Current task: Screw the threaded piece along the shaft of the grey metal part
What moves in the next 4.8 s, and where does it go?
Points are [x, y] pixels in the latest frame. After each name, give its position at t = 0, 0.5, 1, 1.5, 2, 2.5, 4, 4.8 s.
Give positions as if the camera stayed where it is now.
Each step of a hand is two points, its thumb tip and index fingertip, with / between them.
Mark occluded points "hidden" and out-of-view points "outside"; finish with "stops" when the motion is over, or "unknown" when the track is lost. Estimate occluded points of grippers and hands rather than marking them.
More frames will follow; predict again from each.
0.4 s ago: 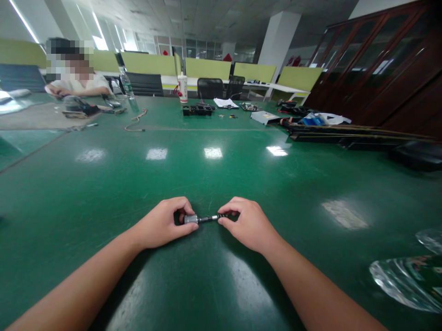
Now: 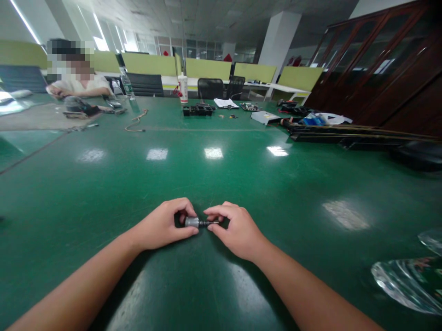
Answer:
black coiled threaded piece: [209, 223] [212, 223] [212, 223] [212, 224] [211, 223] [212, 223] [225, 219] [219, 220]
right hand: [212, 226]/[203, 214] [205, 225]/[201, 223] [205, 227]/[201, 225] [207, 228]/[203, 225] [209, 227]/[205, 224] [211, 227]/[206, 224] [219, 224]/[215, 222] [217, 225]/[210, 219]

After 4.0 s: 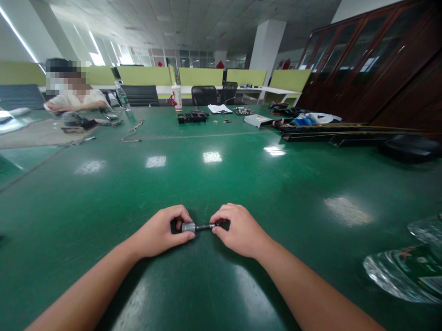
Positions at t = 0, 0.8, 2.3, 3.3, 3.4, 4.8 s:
black coiled threaded piece: [220, 223] [214, 225] [207, 229] [208, 228] [208, 228] [205, 225]
right hand: [215, 229]/[210, 227] [212, 230]/[205, 225] [203, 235]/[198, 230] [205, 235]/[204, 230] [208, 234]/[205, 230] [210, 229]/[203, 223]

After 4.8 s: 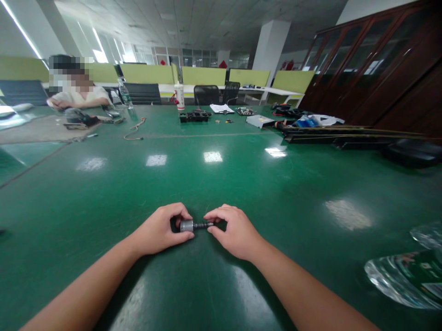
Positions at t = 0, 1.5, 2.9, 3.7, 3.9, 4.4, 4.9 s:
right hand: [211, 228]/[203, 222] [199, 231]/[196, 226] [199, 231]/[196, 226] [198, 231]/[195, 225] [197, 231]/[196, 227] [201, 230]/[198, 227] [204, 225]/[201, 224]

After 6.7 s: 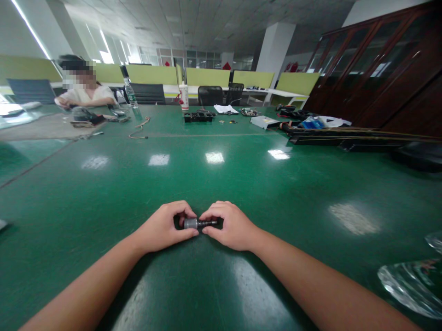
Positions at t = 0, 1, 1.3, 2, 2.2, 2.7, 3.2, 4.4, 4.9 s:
black coiled threaded piece: [209, 222] [208, 224] [209, 224] [216, 219] [222, 215] [221, 216] [211, 221] stops
right hand: [204, 231]/[200, 224] [207, 230]/[202, 225] [204, 229]/[204, 226] [212, 225]/[211, 222] [217, 220]/[216, 217] [217, 220]/[215, 217] [206, 222]/[203, 218] [204, 229]/[200, 224] [204, 230]/[200, 225]

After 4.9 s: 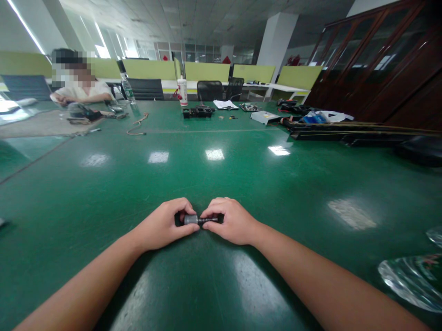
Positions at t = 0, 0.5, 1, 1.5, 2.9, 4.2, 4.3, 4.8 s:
black coiled threaded piece: [209, 220] [210, 219] [209, 218] [213, 216] [222, 207] [209, 218] stops
right hand: [203, 226]/[200, 222] [206, 224]/[201, 221] [209, 223]/[205, 221] [210, 220]/[207, 218] [218, 211]/[214, 209] [204, 225]/[200, 221] stops

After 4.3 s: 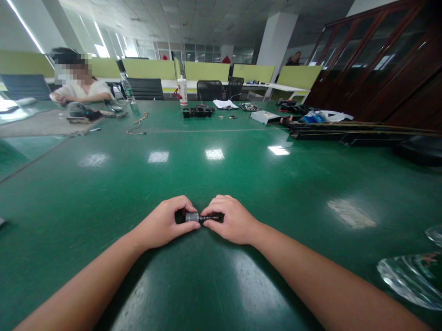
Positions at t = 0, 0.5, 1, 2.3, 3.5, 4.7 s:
black coiled threaded piece: [209, 217] [209, 217] [209, 217] [212, 212] [223, 202] [210, 216]
left hand: [199, 224]/[194, 217] [199, 224]/[194, 217] [198, 223]/[194, 217] [196, 219]/[192, 213] [195, 215]/[191, 210] [199, 225]/[195, 217]
right hand: [205, 224]/[201, 220] [207, 224]/[202, 220] [209, 222]/[204, 220] [213, 215]/[208, 214] [221, 206]/[217, 204] [204, 222]/[200, 218]

